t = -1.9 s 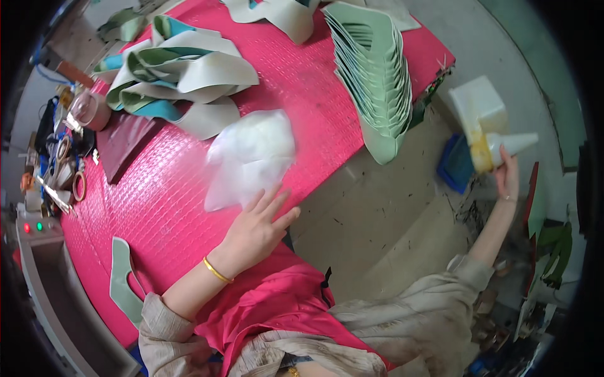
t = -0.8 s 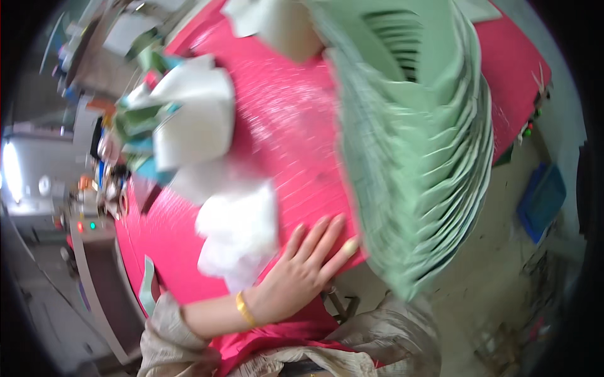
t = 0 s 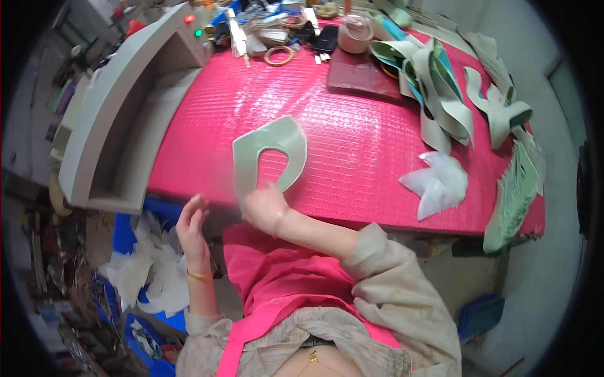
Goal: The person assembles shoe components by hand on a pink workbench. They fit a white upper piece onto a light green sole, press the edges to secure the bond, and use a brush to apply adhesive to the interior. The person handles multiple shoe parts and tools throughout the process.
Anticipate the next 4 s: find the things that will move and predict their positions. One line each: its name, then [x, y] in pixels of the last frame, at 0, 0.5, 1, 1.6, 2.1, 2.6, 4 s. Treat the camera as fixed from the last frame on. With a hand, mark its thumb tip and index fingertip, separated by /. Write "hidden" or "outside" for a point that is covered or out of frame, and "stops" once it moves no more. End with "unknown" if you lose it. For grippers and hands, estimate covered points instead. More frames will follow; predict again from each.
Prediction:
light green U-shaped shoe upper: [272, 139] hidden [535, 150] [530, 151] [528, 157] [523, 154] hidden
left hand: [197, 208]/[197, 195] [307, 205]/[306, 180] unknown
right hand: [246, 223]/[258, 209] [538, 163]/[543, 154] [517, 171]/[521, 180] [518, 162]/[523, 171] [515, 165]/[519, 175] [513, 167]/[517, 170] [168, 273]/[138, 256]

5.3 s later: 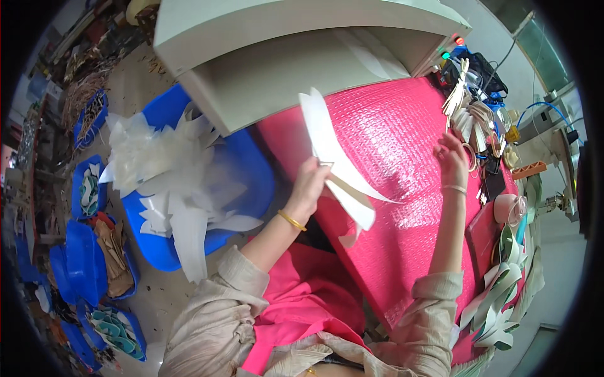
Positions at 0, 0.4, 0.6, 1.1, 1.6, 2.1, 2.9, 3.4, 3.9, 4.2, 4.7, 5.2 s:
white curved shoe stiffener: hidden hidden hidden [355, 160] [260, 100] [250, 107] [230, 92] stops
white curved shoe stiffener: hidden hidden hidden hidden hidden hidden hidden [272, 189] [457, 129] [370, 202] [370, 199] [323, 93]
white curved shoe stiffener: [336, 170] [337, 147] [343, 149] [303, 193] [224, 219] [232, 195] [254, 182] [292, 229] [188, 230] [200, 233] [210, 242] [231, 229]
left hand: [328, 171]/[333, 163] [329, 159]/[334, 148] [337, 162]/[340, 153] [294, 181]/[301, 173] [215, 233]/[221, 222] [225, 215]/[233, 206] [232, 159]/[268, 152] [251, 170]/[272, 163] [131, 231]/[142, 213] [157, 225]/[172, 206] [176, 233]/[194, 217] [201, 213]/[219, 203]
right hand: [441, 148]/[439, 130] [430, 79]/[439, 71] [440, 70]/[441, 79] [339, 137]/[339, 135] [243, 54]/[243, 56] [225, 66]/[228, 62] [280, 160]/[274, 145] [284, 187]/[277, 168] [471, 194]/[473, 188] [419, 252]/[407, 242] [373, 193]/[379, 180] [320, 79]/[313, 84]

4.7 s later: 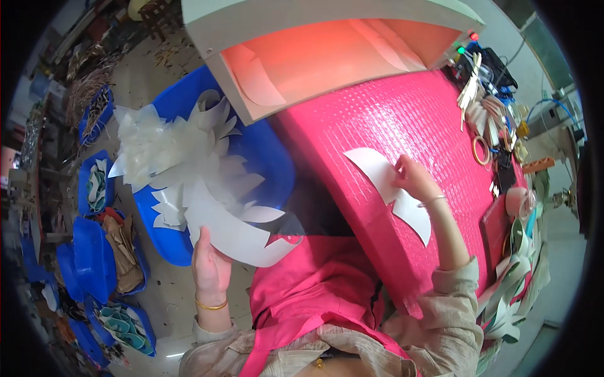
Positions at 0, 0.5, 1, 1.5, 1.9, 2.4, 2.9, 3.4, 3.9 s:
white curved shoe stiffener: [392, 188] [346, 82] [295, 77] [283, 70] stops
white curved shoe stiffener: [234, 236] [254, 221] [266, 216] [345, 102] [328, 79] [320, 78] [314, 59] stops
stack of white shoe stiffeners: [206, 225] [206, 225] [206, 225] [206, 225] [206, 225] [206, 225] [207, 229] [210, 235] [389, 189]
left hand: [198, 227]/[216, 210] [222, 205]/[241, 194] [244, 207]/[260, 197] [308, 92]/[301, 90] [303, 86]/[299, 75] [300, 81]/[298, 73] [229, 208]/[216, 197] [179, 256]/[175, 247] [386, 245]/[393, 230]
right hand: [394, 183]/[400, 169] [342, 68]/[334, 73] [278, 59]/[274, 58] [353, 90]/[346, 85] [314, 39]/[311, 39] [298, 41]/[298, 37] [342, 58]/[335, 52] [216, 232]/[189, 224] [427, 198]/[425, 195]

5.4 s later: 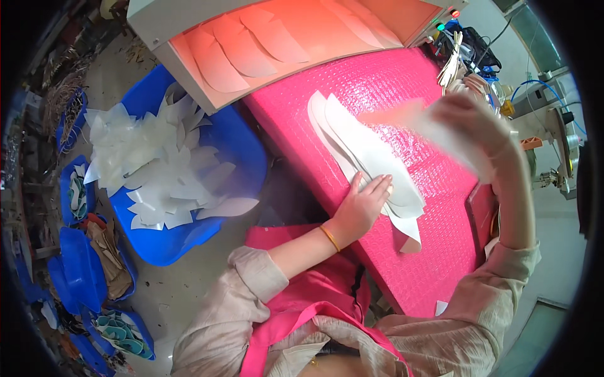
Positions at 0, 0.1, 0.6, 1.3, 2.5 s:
stack of white shoe stiffeners: [368, 162] [370, 161] [357, 135] [378, 146] [369, 184]
white curved shoe stiffener: [436, 127] [478, 70] [323, 35] [314, 28] [314, 28]
left hand: [377, 207]/[389, 186] [380, 207]/[392, 189] [354, 197]/[366, 187] [385, 171]/[388, 165] [341, 139]/[342, 127]
right hand: [439, 109]/[436, 115] [497, 77]/[488, 82] [322, 19]/[321, 22] [333, 31]/[335, 17] [349, 104]/[341, 95]

